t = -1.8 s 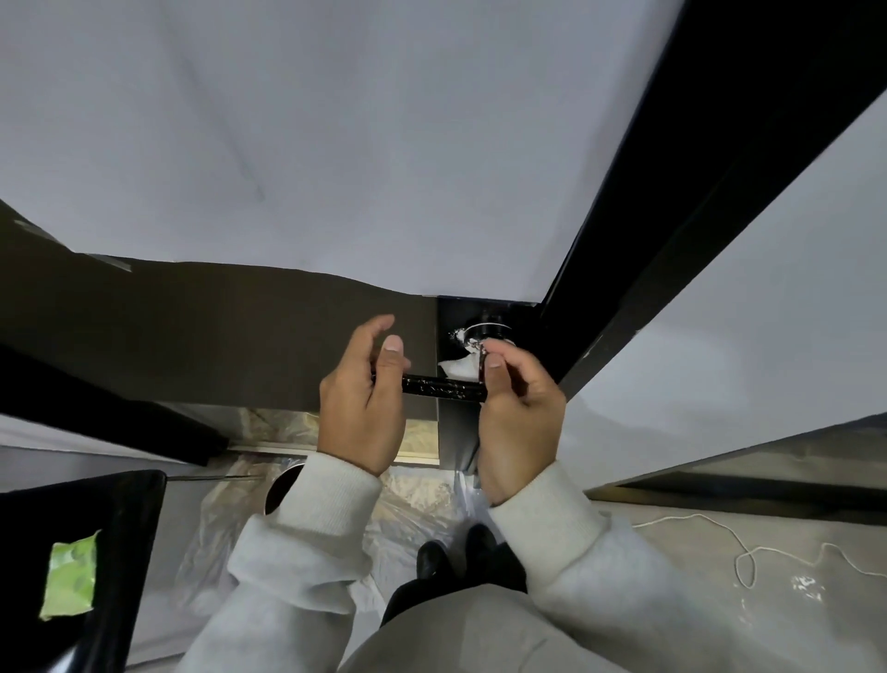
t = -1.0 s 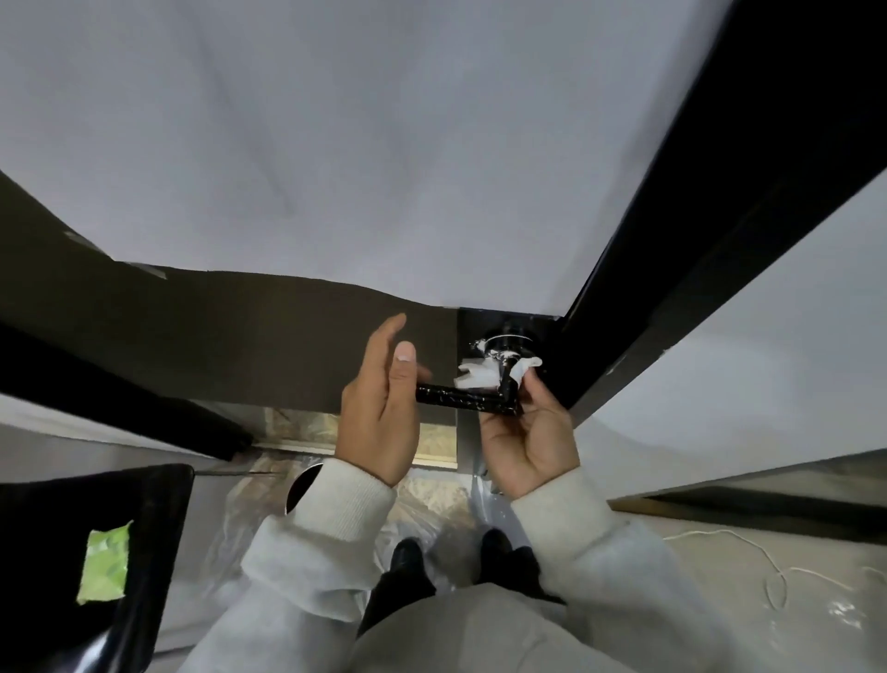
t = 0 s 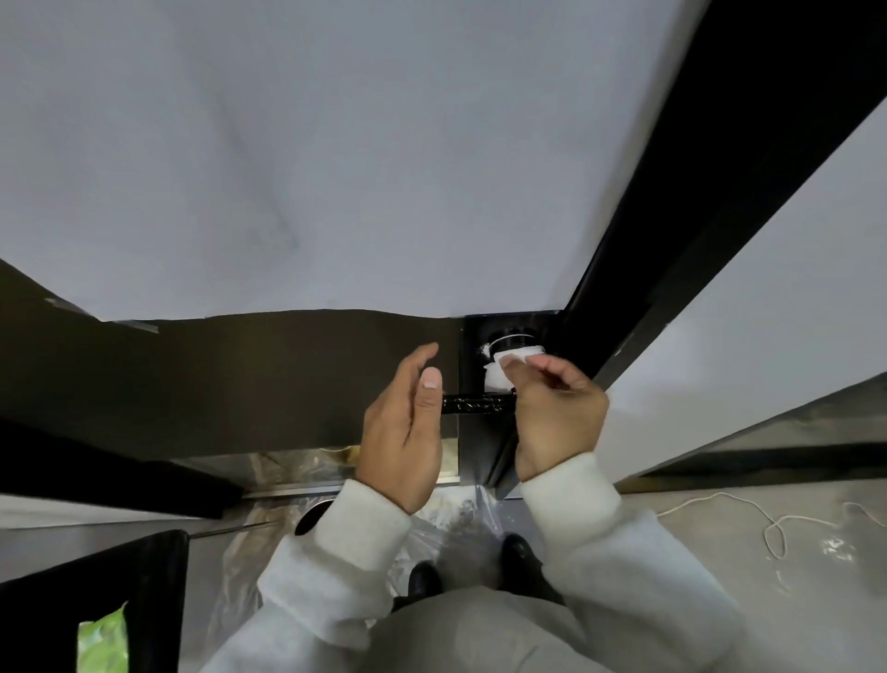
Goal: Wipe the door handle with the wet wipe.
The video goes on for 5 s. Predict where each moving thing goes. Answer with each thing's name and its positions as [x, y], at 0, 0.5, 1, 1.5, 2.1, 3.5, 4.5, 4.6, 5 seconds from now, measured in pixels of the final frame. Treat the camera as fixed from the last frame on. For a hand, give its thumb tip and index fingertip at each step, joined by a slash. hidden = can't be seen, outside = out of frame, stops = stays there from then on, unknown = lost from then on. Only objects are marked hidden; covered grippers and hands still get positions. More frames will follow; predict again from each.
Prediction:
white wet wipe: [509, 366] [509, 364] [510, 363] [521, 361] [495, 364] [513, 363] [473, 355] [473, 360] [522, 365]
left hand: [426, 367]/[436, 341] [432, 381]/[438, 347] [435, 379]/[440, 342] [425, 375]/[438, 342] [425, 369]/[435, 344] [419, 368]/[428, 342] [411, 367]/[439, 361] stops
right hand: [507, 357]/[526, 359] [504, 358]/[516, 364] [506, 354]/[512, 352] [514, 359]/[521, 363] [520, 357]/[509, 357] [512, 358]/[524, 360] [488, 359]/[469, 348] [495, 363]/[480, 349] [524, 361]/[525, 355]

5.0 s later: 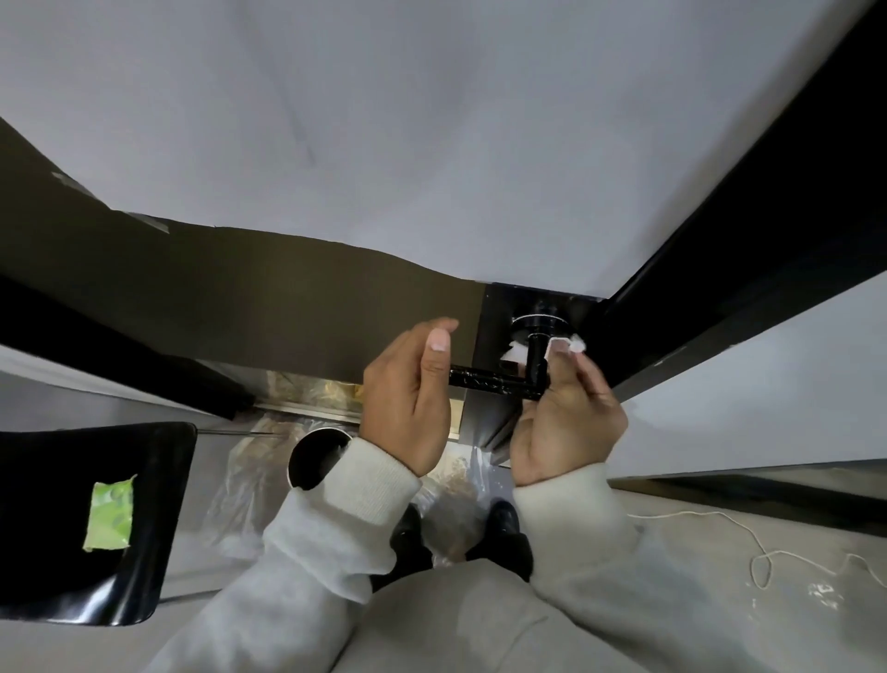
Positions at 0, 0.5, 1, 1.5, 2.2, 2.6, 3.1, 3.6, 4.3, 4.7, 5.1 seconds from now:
white wet wipe: [549, 348] [565, 340] [532, 314] [573, 321] [539, 317] [567, 365] [562, 343] [491, 316] [520, 310] [484, 330] [591, 385]
left hand: [427, 328]/[454, 320] [445, 344]/[460, 321] [448, 348]/[461, 314] [450, 345]/[465, 321] [452, 346]/[467, 314] [453, 342]/[466, 312] [451, 339]/[468, 321] [445, 340]/[465, 323] [450, 348]/[465, 311] [445, 350]/[451, 300] [448, 344]/[457, 299]
right hand: [552, 345]/[555, 338] [548, 361]/[558, 345] [503, 341]/[510, 333] [513, 349]/[556, 320] [487, 356]/[510, 343] [582, 371]/[550, 383] [561, 352]/[561, 356] [504, 339]/[481, 319] [529, 342]/[516, 332] [508, 330]/[505, 334] [625, 401]/[618, 413]

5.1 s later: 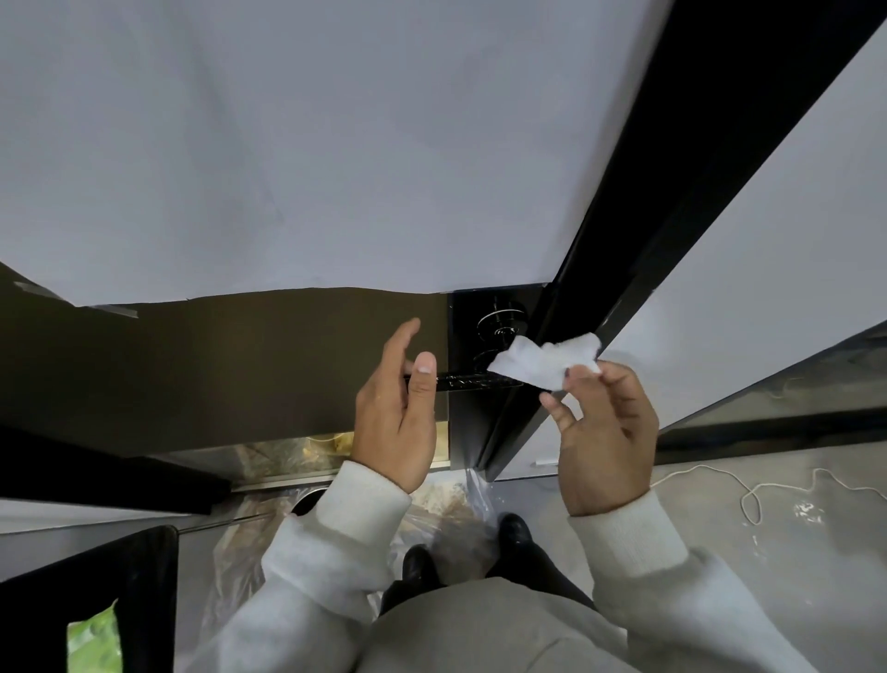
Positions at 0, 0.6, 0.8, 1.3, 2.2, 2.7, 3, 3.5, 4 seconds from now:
white wet wipe: [546, 359] [491, 337] [504, 341] [495, 367] [486, 367] [512, 354] [513, 401] [503, 358] [506, 372]
left hand: [419, 355]/[417, 318] [426, 353]/[427, 327] [425, 354]/[424, 325] [426, 355]/[425, 325] [436, 360]/[423, 402] stops
right hand: [576, 366]/[573, 375] [501, 336]/[492, 325] [508, 335]/[503, 338] [499, 331]/[484, 340] [508, 334]/[483, 346] [523, 356]/[514, 371] [529, 375]/[505, 382] [499, 329]/[488, 340] [517, 348]/[495, 352]

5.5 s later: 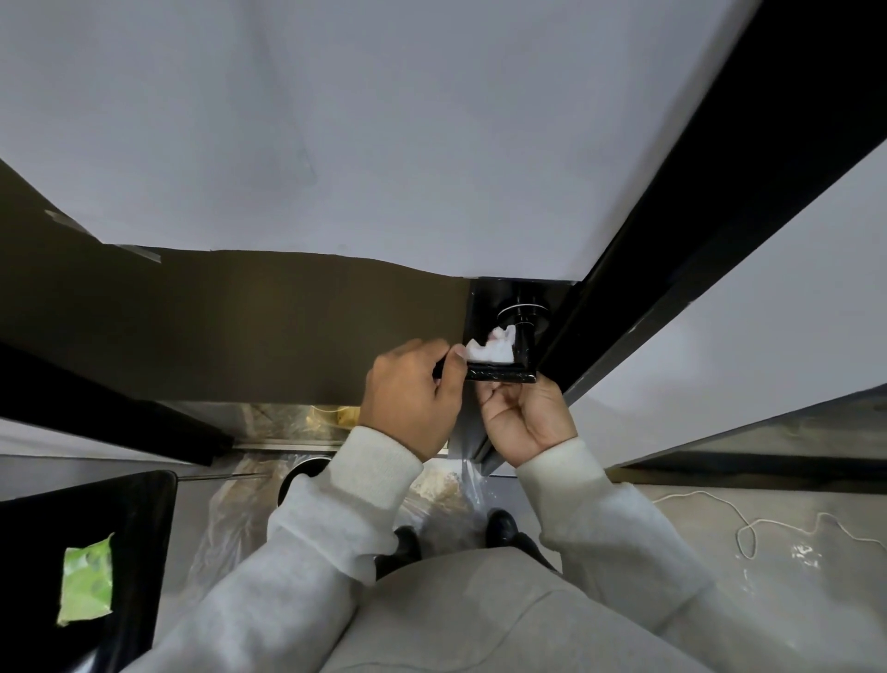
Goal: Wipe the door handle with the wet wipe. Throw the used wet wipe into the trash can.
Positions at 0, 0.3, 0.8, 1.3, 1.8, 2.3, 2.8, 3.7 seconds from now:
white wet wipe: [492, 348] [502, 363] [528, 347] [470, 382] [521, 377] [460, 369] [395, 361] [294, 502]
left hand: [455, 343]/[440, 380] [451, 333]/[434, 386] [421, 334]/[435, 326] [385, 362]/[402, 349] [404, 350]/[408, 355] [332, 381]/[365, 373] [391, 373]/[391, 341] [290, 518]/[288, 510]
right hand: [497, 351]/[497, 334] [543, 352]/[538, 343] [537, 344]/[537, 310] [490, 381]/[477, 366] [539, 363]/[525, 343] [385, 377]/[374, 378] [399, 343]/[393, 349] [297, 510]/[290, 499]

